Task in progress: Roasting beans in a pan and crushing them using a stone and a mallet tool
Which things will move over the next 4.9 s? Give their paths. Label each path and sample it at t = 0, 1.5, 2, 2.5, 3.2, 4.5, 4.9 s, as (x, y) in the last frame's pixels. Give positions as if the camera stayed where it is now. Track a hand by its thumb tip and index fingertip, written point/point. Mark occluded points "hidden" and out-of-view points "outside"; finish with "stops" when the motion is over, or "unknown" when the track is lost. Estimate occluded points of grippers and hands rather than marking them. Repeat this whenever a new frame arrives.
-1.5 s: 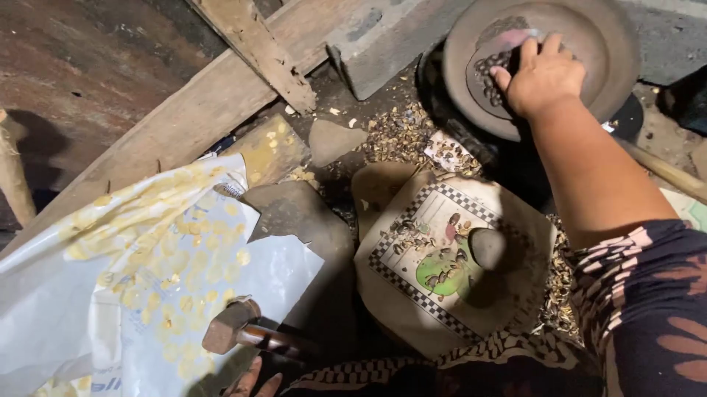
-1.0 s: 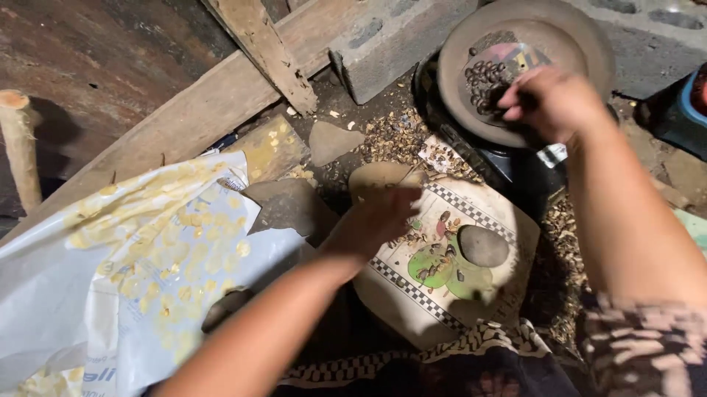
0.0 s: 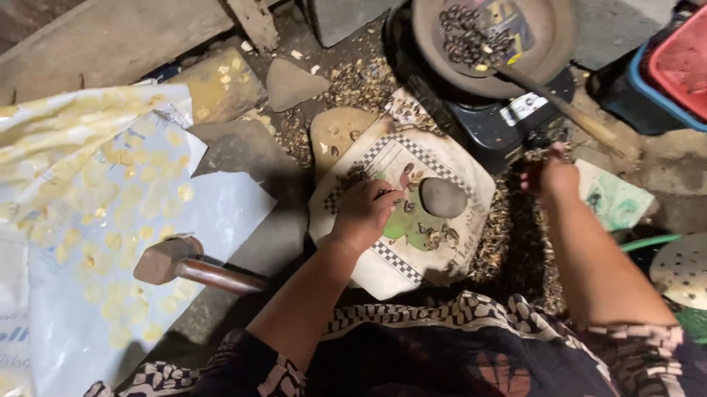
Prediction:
round grey stone: (443, 197) (441, 191) (415, 192) (395, 196) (412, 188) (397, 182) (389, 191)
left hand: (393, 207)/(401, 195) (388, 202)/(389, 196) (381, 205)/(380, 194) (375, 205)/(376, 188) (388, 203)/(384, 192) (373, 203)/(366, 190) (371, 196)/(366, 184)
right hand: (544, 134)/(533, 147) (442, 206)/(443, 177) (410, 211)/(414, 180) (396, 214)/(395, 185) (413, 205)/(419, 180) (391, 195)/(402, 174) (387, 212)/(395, 186)

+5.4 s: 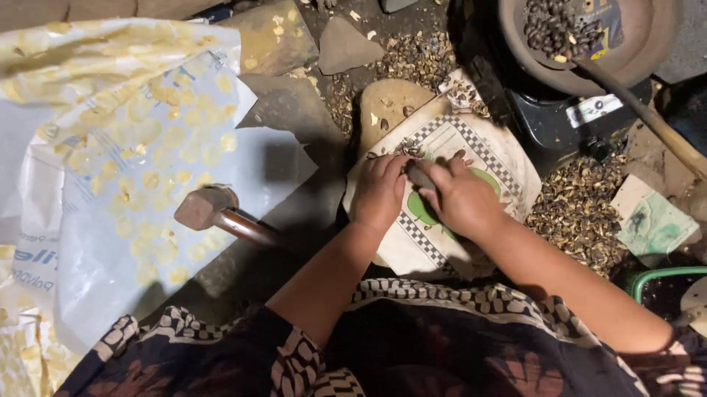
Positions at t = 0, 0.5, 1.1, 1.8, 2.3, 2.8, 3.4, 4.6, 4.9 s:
round grey stone: (421, 174) (428, 170) (444, 163) (441, 172) (430, 172) (424, 166) (401, 176) (401, 166) (443, 157)
left hand: (404, 176)/(408, 157) (407, 178)/(410, 169) (398, 181)/(406, 168) (422, 187)/(416, 174) (404, 180)/(402, 172) (393, 185)/(396, 173) (386, 181)/(380, 165) (394, 191)/(379, 157) (396, 190)/(392, 164)
right hand: (422, 195)/(422, 166) (428, 190)/(430, 160) (438, 182)/(446, 149) (445, 194)/(448, 167) (430, 192)/(432, 162) (421, 189)/(431, 167) (406, 198)/(403, 170) (411, 193)/(406, 166) (462, 176)/(456, 150)

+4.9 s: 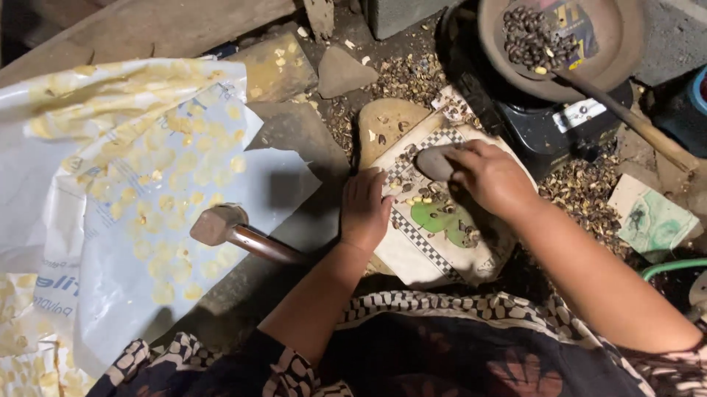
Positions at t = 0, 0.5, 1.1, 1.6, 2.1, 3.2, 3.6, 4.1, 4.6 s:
metal mallet: (240, 235) (240, 235) (240, 235) (240, 235) hidden (282, 130) (272, 161) (251, 157) (241, 176)
white plastic sheet with yellow chips: (137, 182) (137, 182) (137, 182) (137, 182) (137, 182) (128, 212) (122, 204) (116, 214) (115, 217)
handful of shelled yellow kernels: (421, 200) (421, 200) (405, 201) (403, 192) (402, 182) hidden hidden hidden hidden
left hand: (393, 198)/(387, 172) (388, 182)/(389, 172) (405, 200)/(407, 200) (379, 171)/(383, 180) (410, 163)/(414, 182) (251, 184)/(241, 162) (187, 196)/(166, 180) (232, 196)/(220, 184) (173, 218)/(146, 207)
right hand: (454, 180)/(446, 156) (454, 199)/(463, 186) (420, 213)/(420, 205) (413, 205)/(414, 199) (444, 160)/(442, 129) (276, 155)/(297, 157) (266, 178)/(290, 166) (244, 180)/(269, 159) (237, 196)/(265, 178)

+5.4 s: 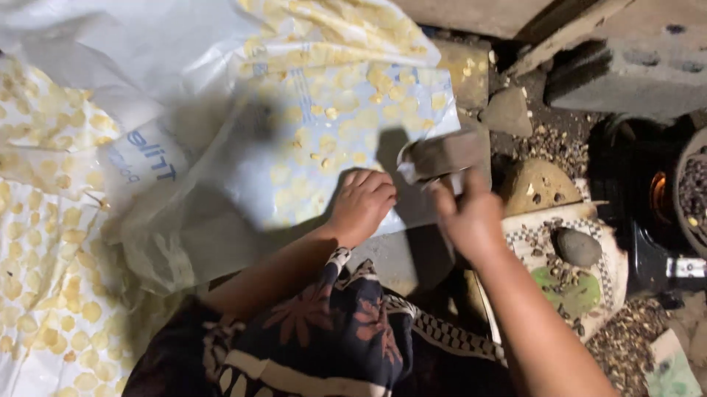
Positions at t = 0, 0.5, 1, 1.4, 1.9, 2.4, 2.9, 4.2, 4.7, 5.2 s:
metal mallet: (447, 169) (426, 212) (422, 208) (573, 191) (483, 185) (476, 200) (426, 209) (445, 181) stops
white plastic sheet with yellow chips: (271, 127) (270, 133) (272, 132) (267, 131) (271, 128) (274, 130) (272, 128) (262, 92) stops
left hand: (394, 200)/(391, 197) (297, 158)/(303, 149) (331, 165)/(329, 158) (419, 194)/(431, 172) (323, 173)/(320, 164) (395, 222)/(392, 216) (328, 172)/(321, 151) (259, 177)/(235, 136) (427, 204)/(464, 126) (697, 250)/outside
right hand: (429, 189)/(454, 190) (409, 224)/(438, 218) (406, 219)/(426, 228) (519, 204)/(517, 238) (462, 195)/(481, 191) (455, 220)/(479, 230) (419, 225)/(439, 219) (577, 267)/(579, 266) outside (669, 202)/(678, 192)

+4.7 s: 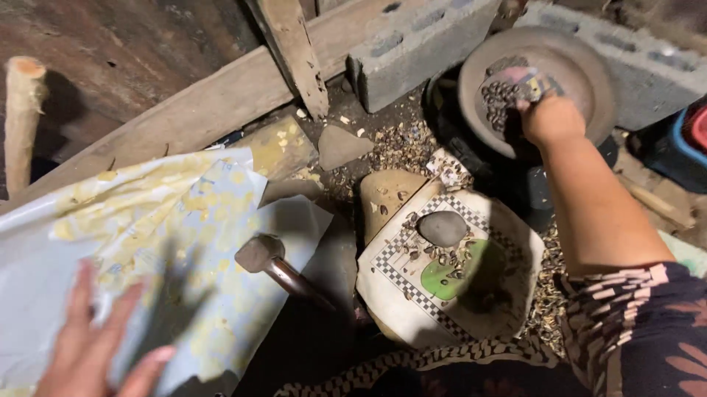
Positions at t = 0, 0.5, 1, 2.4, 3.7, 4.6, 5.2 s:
round grey stone: (442, 227) (442, 227) (442, 227) (495, 246) (436, 254) (433, 244) (408, 241)
left hand: (167, 356)/(138, 290) (447, 214)/(446, 179) (405, 225)/(416, 230) (440, 271)/(440, 260) (409, 269)/(411, 254) (413, 261)/(407, 251) (421, 286)/(382, 246)
right hand: (519, 103)/(544, 103) (506, 125)/(511, 109) (448, 253)/(447, 241) (480, 260)/(490, 236) (436, 273)/(439, 246) (433, 263)/(440, 239) (409, 262)/(414, 237)

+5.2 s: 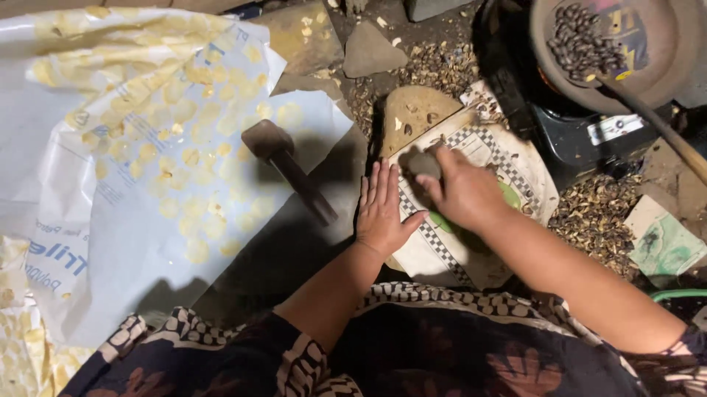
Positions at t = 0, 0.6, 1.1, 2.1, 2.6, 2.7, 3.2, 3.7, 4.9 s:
round grey stone: (423, 167) (434, 141) stops
metal mallet: (284, 163) (284, 163) (284, 163) (284, 163) (284, 163) (284, 163) (284, 163) (280, 143) (127, 206)
white plastic sheet with yellow chips: (149, 143) (149, 143) (149, 143) (149, 143) (149, 143) (149, 143) (149, 143) (176, 163) (187, 158)
handful of shelled yellow kernels: hidden (444, 202) (444, 202) (444, 202) (431, 197) (431, 204) (232, 93) hidden hidden
left hand: (425, 216)/(395, 167) (406, 189)/(406, 168) (398, 168)/(403, 175) (437, 201)/(433, 209) (441, 203)/(442, 208) (434, 193)/(441, 198) (250, 57)/(256, 73) (145, 207)/(139, 199) (151, 233)/(145, 228)
right hand: (422, 185)/(433, 161) (450, 163)/(432, 132) (478, 209)/(478, 196) (487, 200)/(478, 198) (467, 213)/(468, 203) (458, 207)/(457, 199) (438, 184)/(432, 171) (275, 159)/(301, 145) (145, 222)/(167, 200)

